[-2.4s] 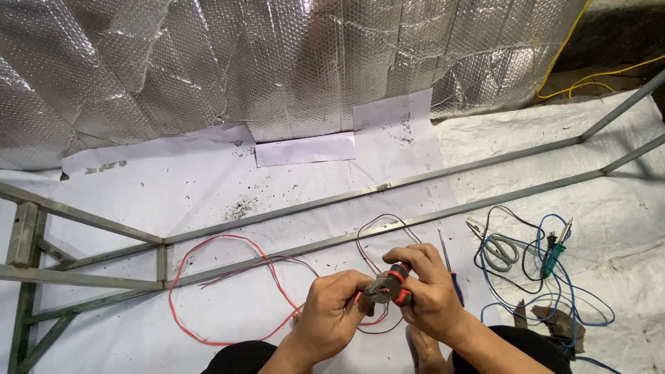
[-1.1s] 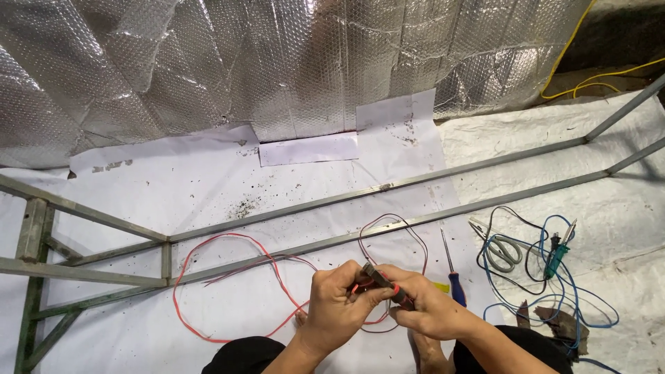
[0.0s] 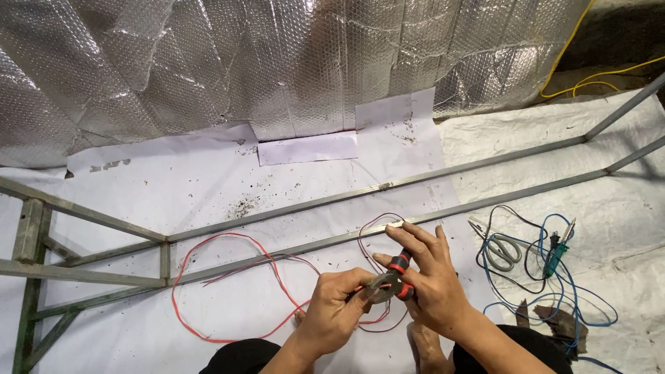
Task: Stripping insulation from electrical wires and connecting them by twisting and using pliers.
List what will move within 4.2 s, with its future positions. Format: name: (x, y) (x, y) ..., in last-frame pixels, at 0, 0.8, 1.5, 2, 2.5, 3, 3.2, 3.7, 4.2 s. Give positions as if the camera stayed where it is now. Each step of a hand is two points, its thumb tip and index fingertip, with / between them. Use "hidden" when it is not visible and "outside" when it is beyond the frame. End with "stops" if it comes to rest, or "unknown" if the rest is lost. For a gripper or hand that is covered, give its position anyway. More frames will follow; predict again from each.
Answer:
red and black pliers: (392, 280) (388, 291) (386, 289) (439, 228) (428, 237) (414, 239) (405, 248) (396, 270) (389, 283)
left hand: (376, 287)/(385, 290) (378, 307)/(377, 305) (391, 291)/(358, 304) (380, 274)/(357, 291) (361, 256)/(373, 251) (366, 267)/(369, 273) (366, 269)/(374, 279) (368, 278)/(369, 289) (363, 294)/(368, 303)
right hand: (394, 276)/(377, 258) (394, 280)/(396, 293) (394, 321)/(393, 316) (421, 270)/(403, 241) (411, 269)/(402, 228) (413, 269)/(398, 236) (408, 274)/(392, 255) (401, 298)/(375, 273) (401, 289)/(380, 287)

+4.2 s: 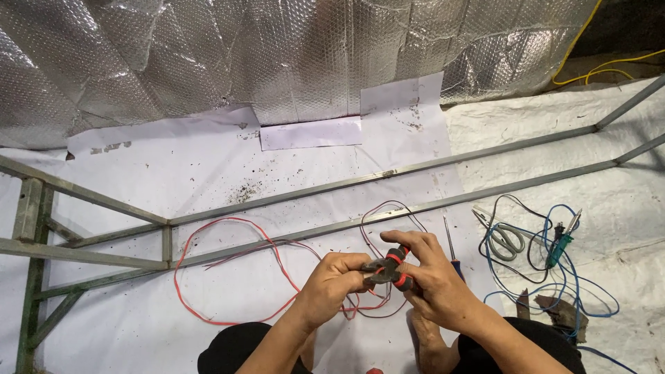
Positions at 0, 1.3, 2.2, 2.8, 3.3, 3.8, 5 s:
red and black pliers: (392, 270) (397, 270) (394, 275) (392, 265) (445, 220) (425, 235) (424, 223)
left hand: (366, 281)/(371, 290) (375, 275)/(385, 273) (385, 289)/(371, 287) (392, 267)/(369, 278) (376, 247)/(375, 243) (392, 258)/(401, 255) (393, 257)/(392, 261)
right hand: (404, 277)/(383, 275) (397, 267)/(385, 249) (400, 284)/(391, 287) (404, 298)/(396, 296) (440, 263)/(424, 208) (401, 261)/(399, 232) (397, 249)/(398, 250)

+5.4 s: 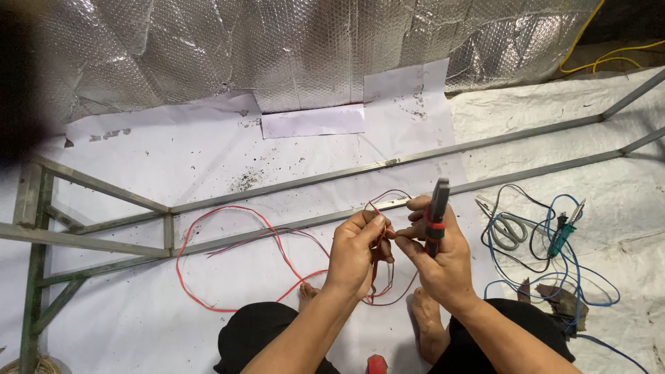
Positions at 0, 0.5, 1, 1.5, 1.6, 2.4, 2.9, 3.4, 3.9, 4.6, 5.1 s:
red and black pliers: (436, 220) (453, 222) (448, 219) (457, 202) (465, 205) (445, 208) (448, 235) (447, 215) (437, 221) (454, 217) (448, 214)
left hand: (382, 216)/(385, 227) (394, 219)/(398, 223) (404, 242)/(411, 260) (407, 239)/(411, 242) (400, 240)/(407, 246) (394, 242)/(401, 246) (400, 249)/(405, 257) (382, 242)/(399, 242) (407, 248)/(406, 250) (403, 242)/(407, 249) (406, 244)/(399, 250)
right hand: (398, 239)/(402, 228) (411, 238)/(410, 235) (413, 239)/(409, 240) (423, 229)/(418, 226) (425, 232)/(423, 210) (415, 240)/(414, 237) (414, 244)/(414, 232) (417, 241)/(421, 219) (414, 246)/(416, 243) (417, 241)/(414, 226) (415, 241)/(417, 231)

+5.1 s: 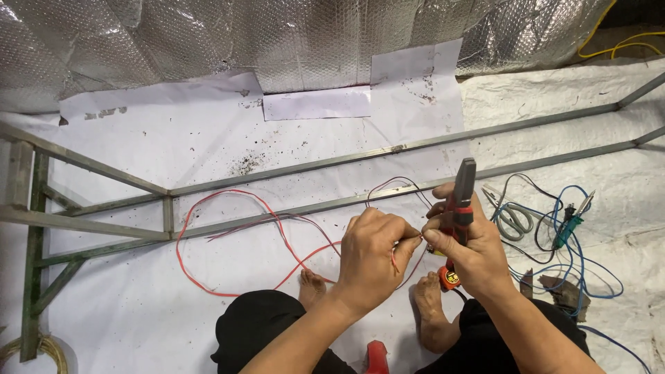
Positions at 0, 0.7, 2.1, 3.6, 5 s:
red and black pliers: (462, 206) (482, 189) (466, 205) (460, 198) (446, 220)
left hand: (417, 236)/(410, 242) (408, 225)/(418, 241) (419, 246)/(410, 247) (410, 235)/(408, 235) (385, 232)/(386, 229)
right hand: (426, 232)/(429, 222) (456, 213)/(443, 206) (426, 227)/(424, 225) (424, 224)/(421, 220) (434, 236)/(438, 221)

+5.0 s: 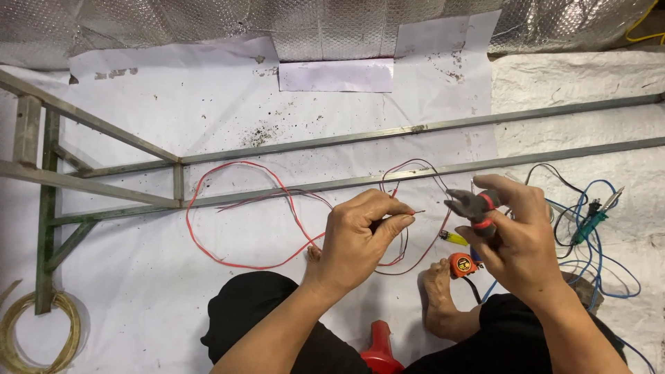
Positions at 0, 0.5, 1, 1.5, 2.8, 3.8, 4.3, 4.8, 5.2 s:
red and black pliers: (476, 210) (458, 223) (450, 225) (450, 228) (453, 231) (476, 209) (473, 221) (483, 189) (459, 188)
left hand: (411, 218)/(412, 215) (396, 225)/(402, 217) (392, 224)/(399, 221) (392, 225)/(398, 224) (407, 231)/(415, 228) (414, 231)/(420, 229) (424, 244)/(424, 244) (419, 227)/(420, 231) (428, 237)/(437, 250)
right hand: (460, 226)/(467, 210) (456, 215)/(457, 211) (462, 208)/(469, 225) (463, 216)/(471, 230) (431, 240)/(444, 238) (434, 233)/(441, 207) (435, 238)/(434, 235) (450, 209)/(454, 197) (439, 218)/(432, 188)

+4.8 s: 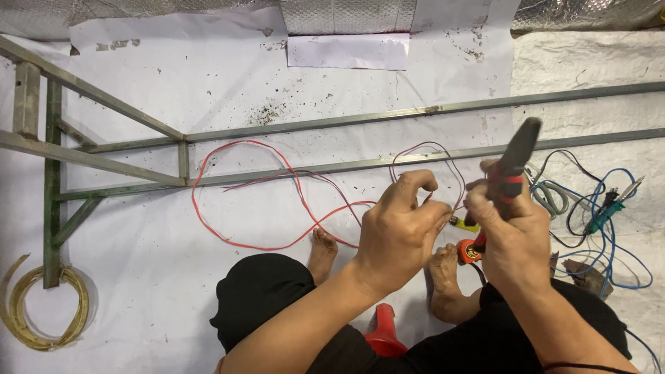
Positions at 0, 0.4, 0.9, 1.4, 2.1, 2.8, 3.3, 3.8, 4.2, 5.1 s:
red and black pliers: (509, 175) (483, 172) (496, 177) (517, 169) (493, 186) (504, 171) (496, 164) (496, 164) (521, 153) (498, 170)
red electrical wire: (302, 197) (310, 198) (317, 200) (317, 201) (316, 201) (315, 204) stops
left hand: (439, 213)/(441, 217) (451, 224)/(458, 238) (448, 227)/(457, 216) (449, 232)/(453, 211) (447, 231)/(449, 230) (458, 217)/(461, 215) (458, 211)/(461, 213) (454, 209)/(458, 204) (437, 208)/(444, 203) (446, 204)/(447, 200)
right hand: (472, 195)/(476, 182) (460, 204)/(453, 172) (462, 207)/(459, 207) (472, 200)/(469, 197) (458, 213)/(454, 199) (461, 198)/(460, 202) (466, 186)/(463, 189) (460, 186)/(458, 175) (487, 171)/(479, 156) (455, 196)/(453, 184)

